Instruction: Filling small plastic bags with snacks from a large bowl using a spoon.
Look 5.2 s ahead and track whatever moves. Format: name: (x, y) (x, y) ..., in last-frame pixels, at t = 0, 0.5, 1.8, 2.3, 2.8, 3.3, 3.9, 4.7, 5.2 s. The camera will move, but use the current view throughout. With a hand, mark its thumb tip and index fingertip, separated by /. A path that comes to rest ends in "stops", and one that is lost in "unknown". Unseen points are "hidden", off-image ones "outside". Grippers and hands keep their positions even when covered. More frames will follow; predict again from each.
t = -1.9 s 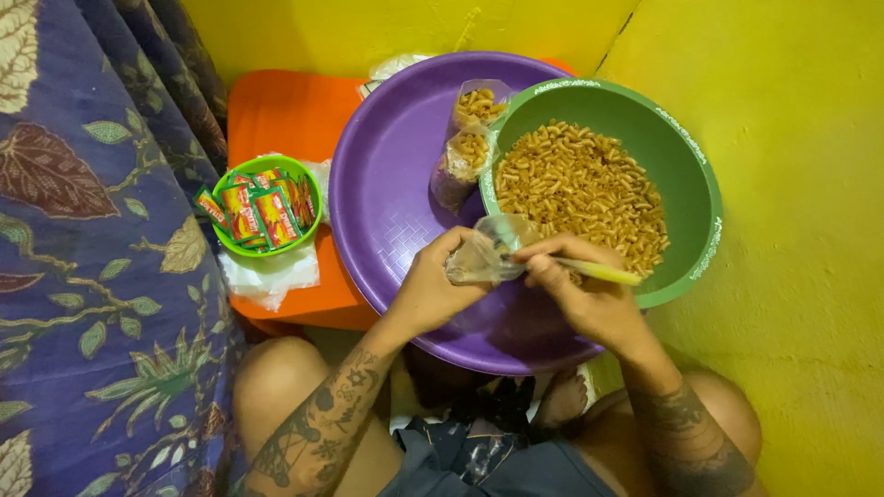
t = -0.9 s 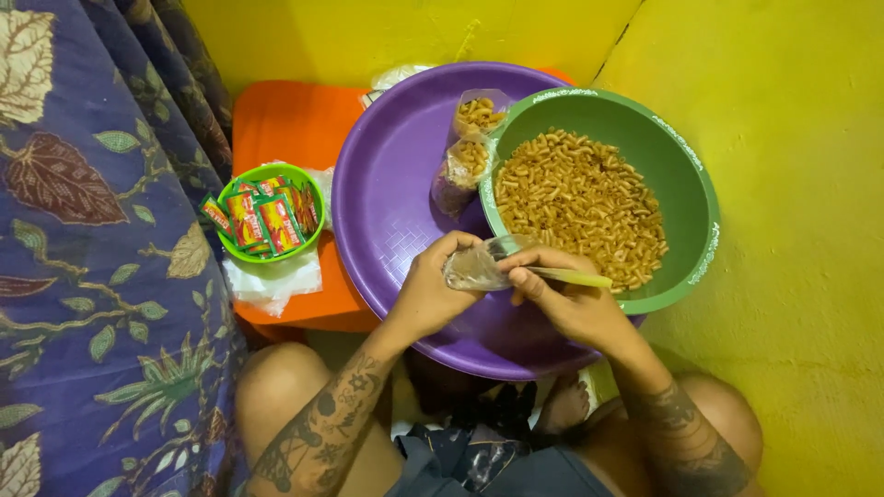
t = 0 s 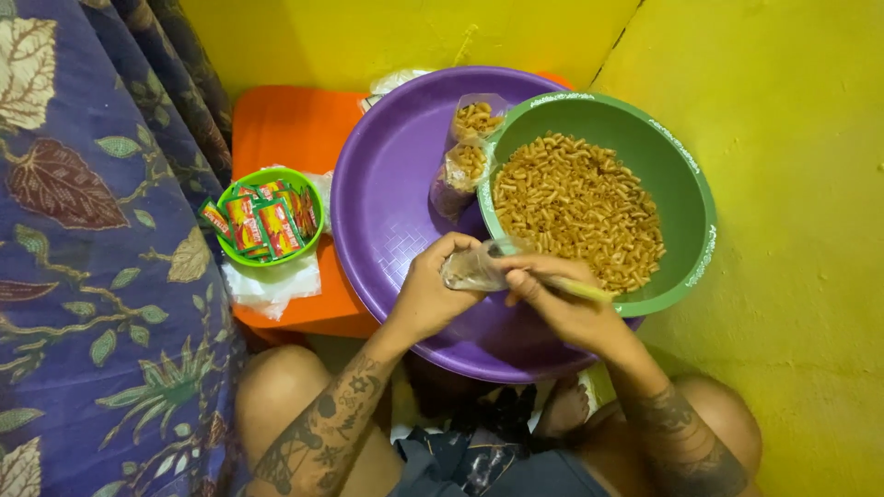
metal spoon: (532, 276) (524, 279) (574, 276) (662, 199) (630, 218) (641, 213) (611, 228) (564, 269) (552, 272)
small clear plastic bag: (478, 266) (478, 267) (499, 261) (433, 210) (365, 186) (461, 236) (485, 264) (501, 294) (500, 295)
left hand: (492, 290)/(483, 251) (494, 288)/(485, 249) (506, 324)/(497, 266) (469, 257)/(446, 218) (415, 222)/(377, 193) (469, 279)/(451, 245) (474, 298)/(464, 254) (491, 324)/(495, 271) (493, 334)/(504, 283)
right hand: (510, 275)/(491, 263) (508, 278)/(490, 270) (541, 271)/(525, 265) (666, 181)/(633, 176) (619, 217)/(612, 224) (643, 202)/(617, 209) (610, 214)/(585, 225) (533, 269)/(521, 270) (527, 273)/(518, 271)

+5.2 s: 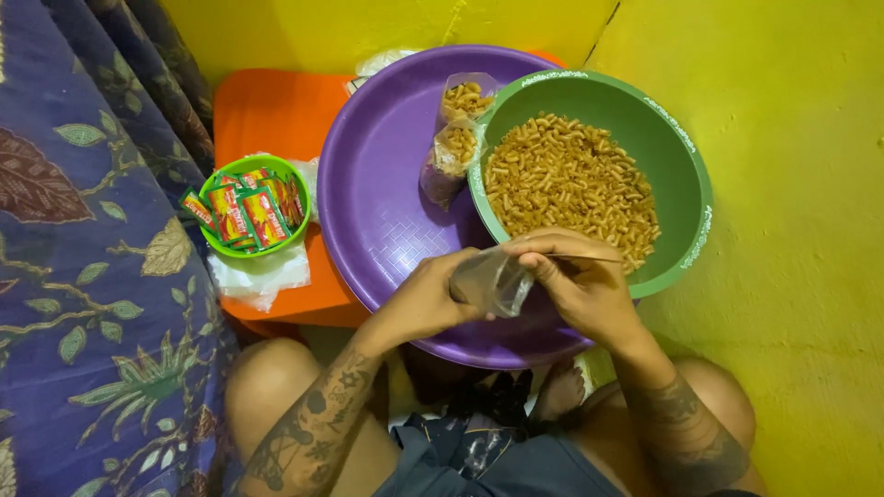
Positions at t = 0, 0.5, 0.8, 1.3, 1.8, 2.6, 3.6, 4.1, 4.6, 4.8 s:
metal spoon: (541, 255) (528, 244) (524, 247) (537, 257) (534, 263) (520, 271) (515, 281) (521, 285) (529, 283) (538, 281)
small clear plastic bag: (490, 280) (473, 247) (471, 258) (470, 258) (470, 263) (468, 275) (472, 266) (477, 278) stops
left hand: (485, 320)/(495, 268) (465, 277)/(460, 245) (460, 272)/(462, 242) (465, 270)/(464, 240) (463, 281)/(467, 246) (469, 291)/(479, 253) (470, 290)/(478, 254) (474, 299)/(484, 262) (481, 312)/(484, 276) (481, 305)/(481, 272)
right hand: (516, 257)/(507, 255) (521, 249)/(517, 242) (519, 253)/(506, 239) (529, 264)/(514, 248) (522, 274)/(508, 264) (509, 278)/(497, 269) (502, 285)/(489, 279) (506, 289)/(497, 289) (512, 291)/(498, 286) (519, 289)/(505, 287)

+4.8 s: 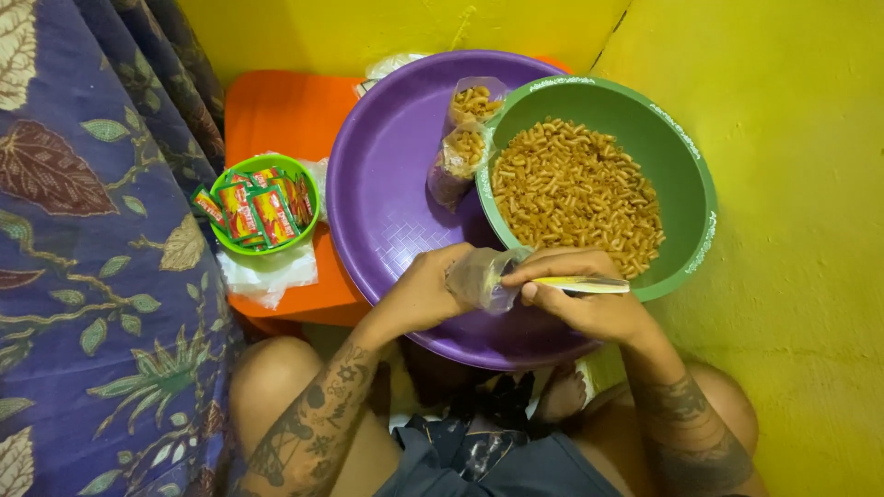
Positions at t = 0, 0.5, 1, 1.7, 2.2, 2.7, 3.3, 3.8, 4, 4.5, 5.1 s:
metal spoon: (541, 282) (542, 279) (537, 282) (540, 280) (538, 281) (527, 279) (563, 256) (610, 202) (592, 216) (617, 206) (613, 208)
small clear plastic bag: (485, 279) (484, 276) (482, 279) (483, 277) (484, 277) (483, 280) (485, 269) (462, 243) (457, 240) (459, 241) (464, 246)
left hand: (485, 306)/(485, 272) (486, 302)/(484, 268) (483, 301)/(485, 267) (481, 297)/(484, 267) (480, 299)/(485, 267) (482, 300)/(485, 269) (477, 291)/(479, 263) (457, 268)/(453, 236) (448, 264)/(445, 231) (449, 264)/(446, 237) (456, 272)/(446, 247)
right hand: (523, 289)/(509, 287) (525, 288)/(510, 284) (522, 294)/(506, 287) (523, 289)/(509, 281) (520, 288)/(505, 283) (515, 289)/(503, 282) (547, 257)/(531, 250) (600, 193)/(588, 191) (581, 216)/(577, 217) (623, 192)/(602, 202) (618, 189)/(597, 201)

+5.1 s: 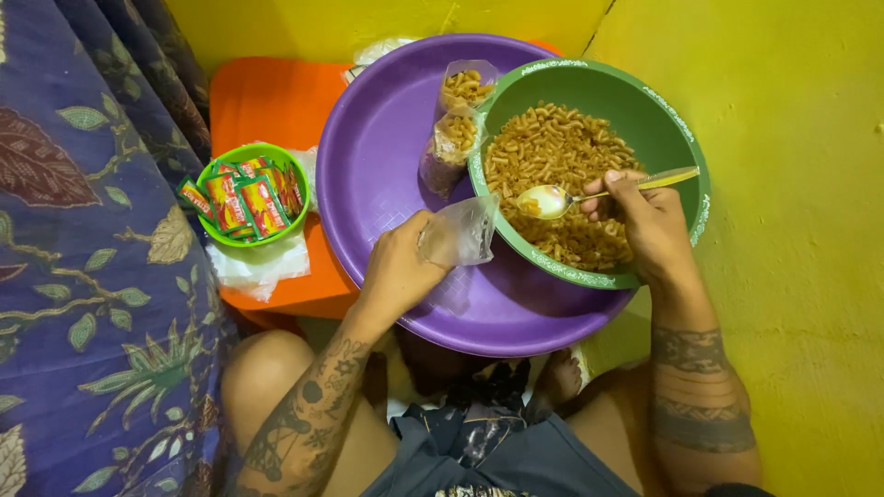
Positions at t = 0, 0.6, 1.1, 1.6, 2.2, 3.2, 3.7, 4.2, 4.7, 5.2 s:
metal spoon: (608, 192) (597, 209) (537, 242) (532, 250) (527, 249) (518, 208) (520, 206) (523, 209) (530, 208) (520, 213)
small clear plastic bag: (459, 233) (465, 238) (475, 246) (478, 247) (489, 247) (472, 216) (467, 220) stops
left hand: (451, 259)/(441, 234) (454, 259)/(446, 236) (464, 268)/(467, 239) (465, 267)/(469, 238) (481, 263)/(480, 240) (472, 248)/(463, 216) stops
right hand: (613, 173)/(592, 185) (595, 189)/(575, 203) (521, 247)/(499, 232) (520, 262)/(500, 245) (515, 258)/(514, 248) (514, 222)/(512, 211) (514, 216)/(514, 205) (527, 221)/(524, 206) (535, 222)/(532, 203) (521, 220)/(513, 203)

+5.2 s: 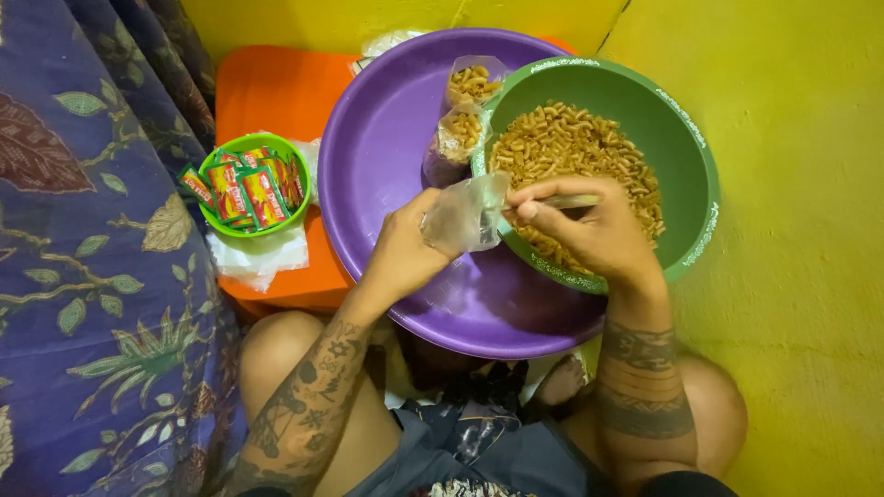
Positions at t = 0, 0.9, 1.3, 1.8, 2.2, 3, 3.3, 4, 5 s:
metal spoon: (518, 206) (511, 206) (508, 207) (501, 214) (500, 216) (502, 219) (517, 198) (508, 210) (511, 203)
right hand: (519, 213)/(511, 195) (512, 207)/(506, 200) (508, 211)/(500, 202) (502, 219)/(495, 213) (496, 226)/(490, 214) (500, 225)/(490, 217) (512, 207)/(506, 196) (500, 222)/(494, 211) (505, 214)/(498, 203)

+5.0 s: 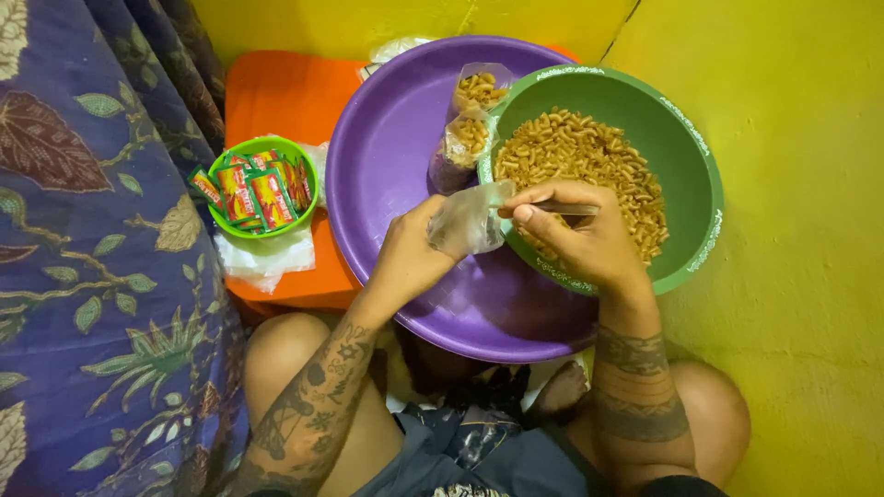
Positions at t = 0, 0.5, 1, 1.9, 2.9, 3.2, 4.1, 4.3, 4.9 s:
metal spoon: (518, 207) (513, 212) (522, 212) (545, 183) (613, 158) (614, 165) (632, 173) (617, 181) (572, 211)
small clear plastic bag: (468, 221) (469, 222) (470, 218) (453, 215) (417, 228) (419, 228) (435, 229) (452, 233) (467, 244)
left hand: (471, 242)/(461, 217) (472, 244)/(464, 215) (468, 248)/(461, 215) (461, 242)/(448, 215) (416, 245)/(408, 219) (416, 244)/(410, 221) (430, 246)/(423, 221) (454, 256)/(442, 231) (463, 264)/(452, 239)
right hand: (512, 218)/(506, 207) (505, 222)/(500, 213) (518, 221)/(512, 209) (553, 183)/(540, 176) (628, 143)/(616, 152) (630, 147)/(610, 161) (660, 150)/(642, 160) (650, 156)/(627, 175) (591, 186)/(573, 205)

